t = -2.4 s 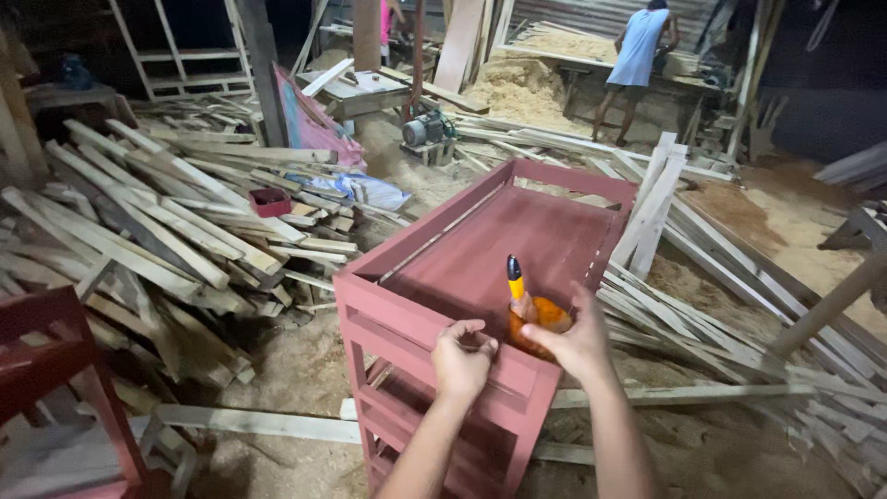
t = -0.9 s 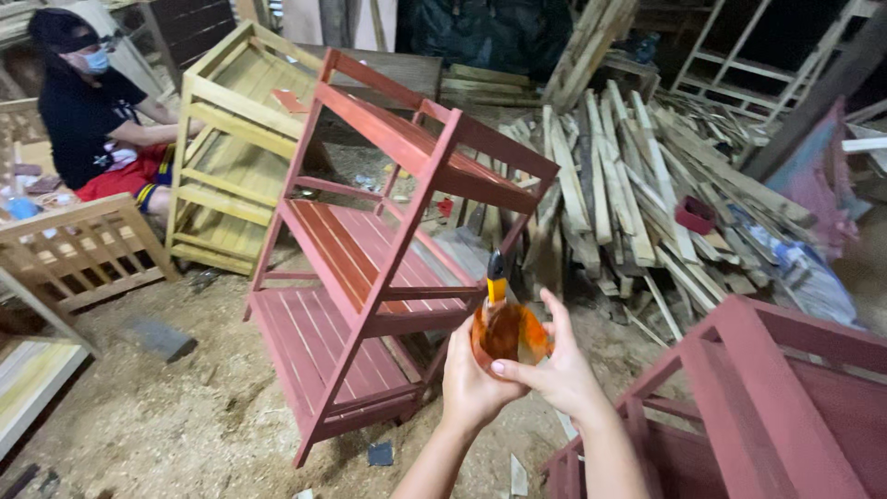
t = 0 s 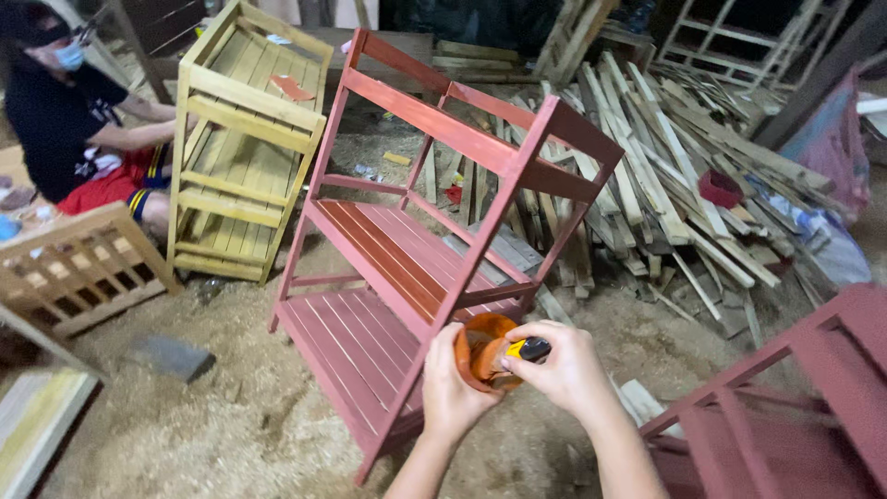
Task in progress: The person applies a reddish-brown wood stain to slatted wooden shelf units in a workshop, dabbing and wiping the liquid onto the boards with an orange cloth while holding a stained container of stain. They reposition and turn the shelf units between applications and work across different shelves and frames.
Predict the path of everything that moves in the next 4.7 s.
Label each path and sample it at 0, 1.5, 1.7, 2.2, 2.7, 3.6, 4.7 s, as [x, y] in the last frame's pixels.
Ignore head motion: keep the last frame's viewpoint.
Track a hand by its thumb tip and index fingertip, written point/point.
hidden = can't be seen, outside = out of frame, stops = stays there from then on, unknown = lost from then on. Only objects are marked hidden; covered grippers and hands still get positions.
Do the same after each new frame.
orange-stained plastic cup: [486, 353] [344, 251] [346, 245] [353, 234] [365, 234] [391, 228] [379, 222]
yellow-and-black-handled brush wrapped in orange cloth: [507, 355] [372, 255] [371, 247] [387, 247] [356, 224] [451, 260] [500, 328]
left hand: [504, 385]/[460, 325] [348, 274]/[323, 228] [350, 269]/[331, 222] [360, 253]/[344, 214] [365, 249]/[356, 216] [387, 248]/[381, 216] [372, 237]/[379, 214]
right hand: [505, 362]/[512, 337] [382, 245]/[386, 254] [372, 243]/[378, 245] [386, 243]/[395, 243] [353, 229]/[356, 225] [460, 259]/[461, 265] [510, 316]/[510, 328]

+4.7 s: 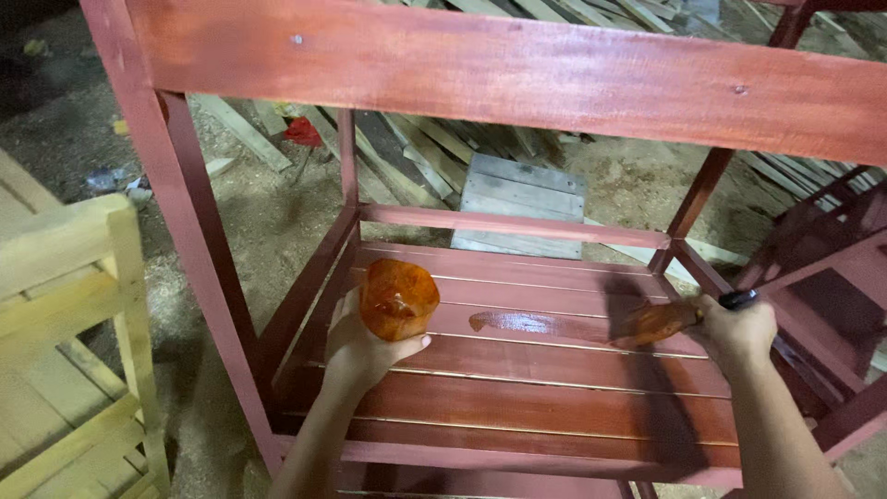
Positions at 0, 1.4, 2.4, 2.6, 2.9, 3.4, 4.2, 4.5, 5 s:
orange-stained plastic cup: [398, 299] [529, 314] [527, 310] [485, 306] [419, 291] [397, 321] [358, 346] [350, 342] [321, 354]
yellow-and-black-handled brush wrapped in orange cloth: [685, 315] [598, 358] [687, 374] [600, 363] [471, 350] [634, 342] [440, 297] [485, 289] [372, 272]
left hand: [424, 339]/[375, 284] [555, 358]/[505, 304] [556, 349]/[512, 297] [516, 344]/[460, 298] [453, 327]/[394, 283] [427, 353]/[382, 305] [388, 376]/[335, 331] [385, 371]/[318, 329] [368, 368]/[277, 349]
right hand: [692, 293]/[699, 306] [603, 380]/[593, 358] [677, 396]/[683, 373] [589, 379]/[590, 355] [469, 348]/[465, 336] [644, 343]/[646, 341] [454, 289]/[452, 296] [497, 279]/[500, 291] [372, 257]/[386, 269]

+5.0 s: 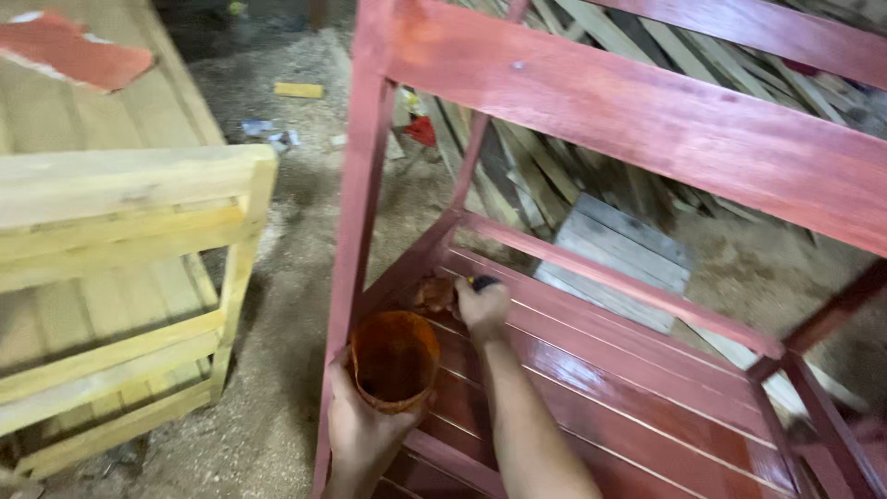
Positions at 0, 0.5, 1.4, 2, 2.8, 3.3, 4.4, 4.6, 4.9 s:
orange-stained plastic cup: [394, 360] [392, 378] [407, 374] [436, 370] [500, 389] [510, 379] [473, 341] [455, 346] [438, 355]
yellow-and-black-handled brush wrapped in orange cloth: [455, 291] [488, 295] [529, 312] [587, 360] [760, 483] [624, 427] [780, 483] [622, 408] [503, 327]
left hand: [433, 392]/[356, 341] [432, 400]/[360, 350] [440, 405]/[367, 350] [470, 410]/[405, 348] [524, 441]/[472, 356] [532, 434]/[484, 350] [500, 385]/[449, 318] [481, 396]/[438, 326] [461, 405]/[411, 326]
right hand: [460, 277]/[468, 292] [488, 279]/[490, 295] [525, 298]/[534, 316] [599, 346]/[601, 371] [742, 476]/[747, 467] [629, 444]/[622, 428] [768, 480]/[782, 483] [635, 425]/[644, 423] [497, 324]/[502, 324]

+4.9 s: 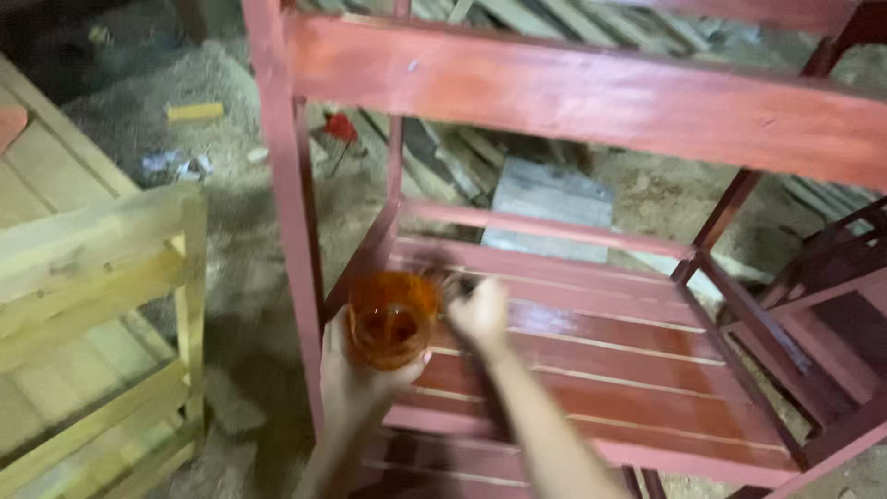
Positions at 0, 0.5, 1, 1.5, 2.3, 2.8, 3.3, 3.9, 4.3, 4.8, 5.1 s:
orange-stained plastic cup: [392, 320] [397, 323] [406, 312] [378, 340] [483, 326] [536, 336] [545, 349] [561, 368] [577, 392] [543, 366] [530, 363]
yellow-and-black-handled brush wrapped in orange cloth: [450, 286] [566, 310] [581, 315] [407, 269] [640, 321] [699, 328] [682, 352] [754, 421] [618, 407] [639, 429] [603, 444]
left hand: [423, 358]/[361, 301] [428, 360]/[361, 304] [436, 347]/[376, 305] [418, 367]/[343, 316] [510, 363]/[452, 304] [558, 377]/[510, 313] [557, 402]/[516, 320] [567, 427]/[534, 331] [572, 449]/[550, 337] [551, 424]/[513, 331] [540, 417]/[497, 325]
right hand: [444, 283]/[449, 283] [573, 312]/[570, 303] [585, 316]/[581, 306] [408, 251]/[410, 264] [657, 310]/[678, 324] [703, 309]/[718, 319] [698, 346]/[702, 345] [784, 428]/[775, 417] [619, 400]/[634, 392] [647, 449]/[656, 425] [601, 467]/[618, 452]

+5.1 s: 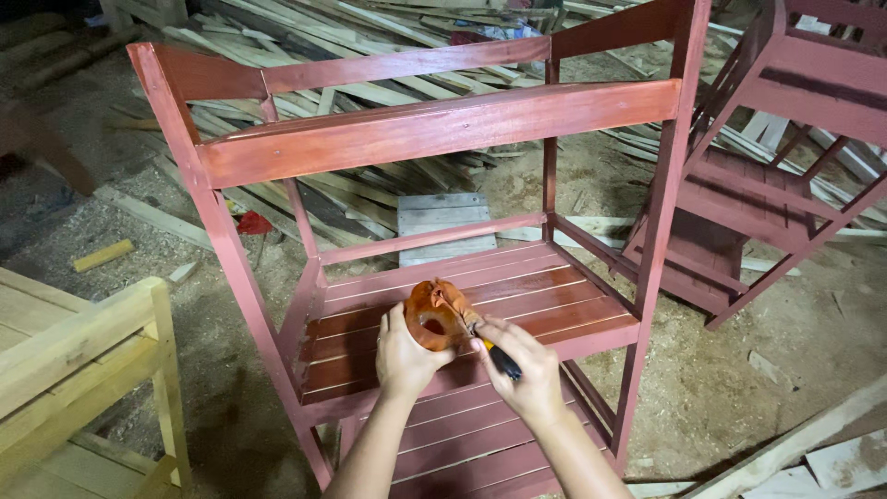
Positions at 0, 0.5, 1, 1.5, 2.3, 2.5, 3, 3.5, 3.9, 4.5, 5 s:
orange-stained plastic cup: [435, 317] [420, 305] [378, 314] [403, 375] [460, 415] [466, 413] [491, 407] [493, 405] [500, 406] [421, 429] [307, 453]
yellow-and-black-handled brush wrapped in orange cloth: [473, 328] [506, 291] [503, 280] [540, 400] [663, 361] [600, 367] [677, 352] [634, 365] [648, 371] [520, 388] [392, 421]
left hand: [455, 350]/[405, 302] [440, 338]/[389, 297] [403, 335]/[361, 310] [432, 401]/[375, 361] [491, 444]/[441, 396] [499, 438]/[450, 393] [522, 439]/[470, 386] [524, 438]/[483, 386] [536, 440]/[497, 385] [456, 453]/[409, 405] [344, 479]/[295, 434]
right hand: [477, 343]/[481, 329] [514, 284]/[515, 284] [512, 271]/[506, 269] [553, 406]/[553, 391] [676, 364]/[677, 357] [603, 371]/[601, 364] [679, 353]/[683, 346] [630, 376]/[638, 368] [646, 377]/[651, 371] [515, 394]/[519, 385] [386, 433]/[391, 420]

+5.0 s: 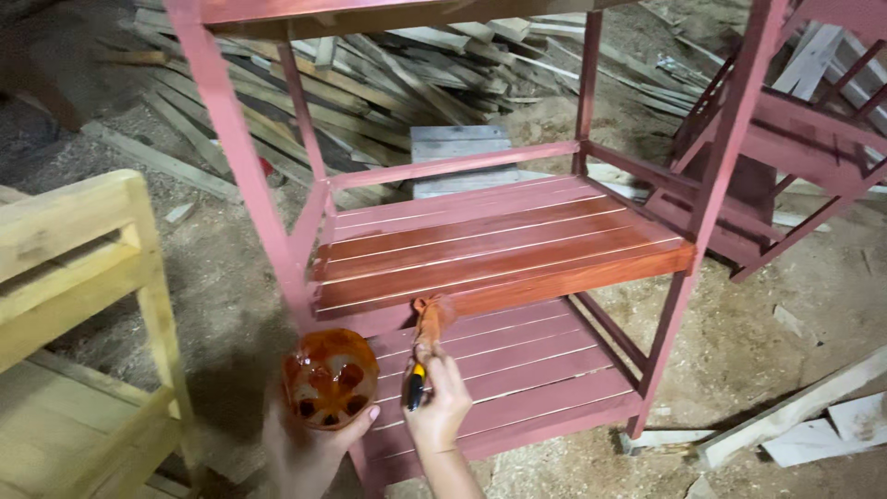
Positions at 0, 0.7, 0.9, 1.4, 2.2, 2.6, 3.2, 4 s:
orange-stained plastic cup: [330, 378] [260, 391] [273, 393] [273, 403] [365, 361] [402, 357] [383, 343] [321, 407]
yellow-and-black-handled brush wrapped in orange cloth: [423, 351] [371, 371] [396, 339] [367, 354] [503, 317] [427, 362] [479, 293] [380, 325]
left hand: [373, 408]/[315, 358] [305, 414]/[237, 375] [323, 414]/[241, 378] [331, 413]/[263, 387] [398, 383]/[323, 339] [426, 369]/[354, 331] [416, 373]/[345, 342] [363, 431]/[277, 418]
right hand: [416, 363]/[422, 349] [375, 384]/[378, 370] [401, 348]/[404, 338] [371, 362]/[369, 352] [518, 329]/[522, 310] [432, 370]/[425, 357] [491, 303]/[491, 289] [390, 334]/[393, 322]

